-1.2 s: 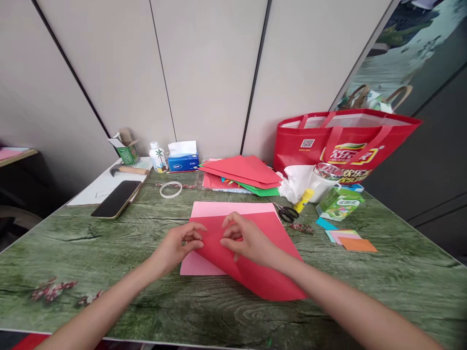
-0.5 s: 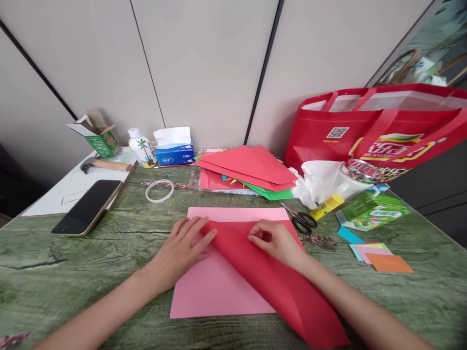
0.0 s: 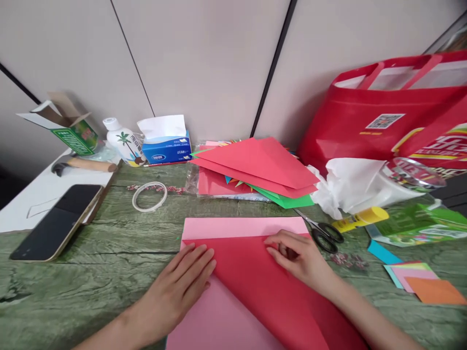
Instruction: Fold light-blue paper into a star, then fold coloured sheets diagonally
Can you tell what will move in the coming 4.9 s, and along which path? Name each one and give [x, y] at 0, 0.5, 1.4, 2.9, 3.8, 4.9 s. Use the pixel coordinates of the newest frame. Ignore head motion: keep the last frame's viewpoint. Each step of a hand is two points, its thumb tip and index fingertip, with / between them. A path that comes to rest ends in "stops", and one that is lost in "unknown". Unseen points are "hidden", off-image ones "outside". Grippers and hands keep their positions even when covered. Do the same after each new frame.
red paper sheet: [276, 292] [259, 269] [252, 264] stops
left hand: [192, 282]/[217, 266] [188, 282]/[215, 264] [186, 278]/[212, 261] [181, 278]/[210, 262] [192, 281]/[212, 261] [181, 275]/[210, 261]
right hand: [273, 248]/[266, 248] [276, 245]/[264, 242] [274, 244]/[267, 240] [275, 241]/[275, 248] [274, 242]/[279, 253] [273, 241]/[279, 253]

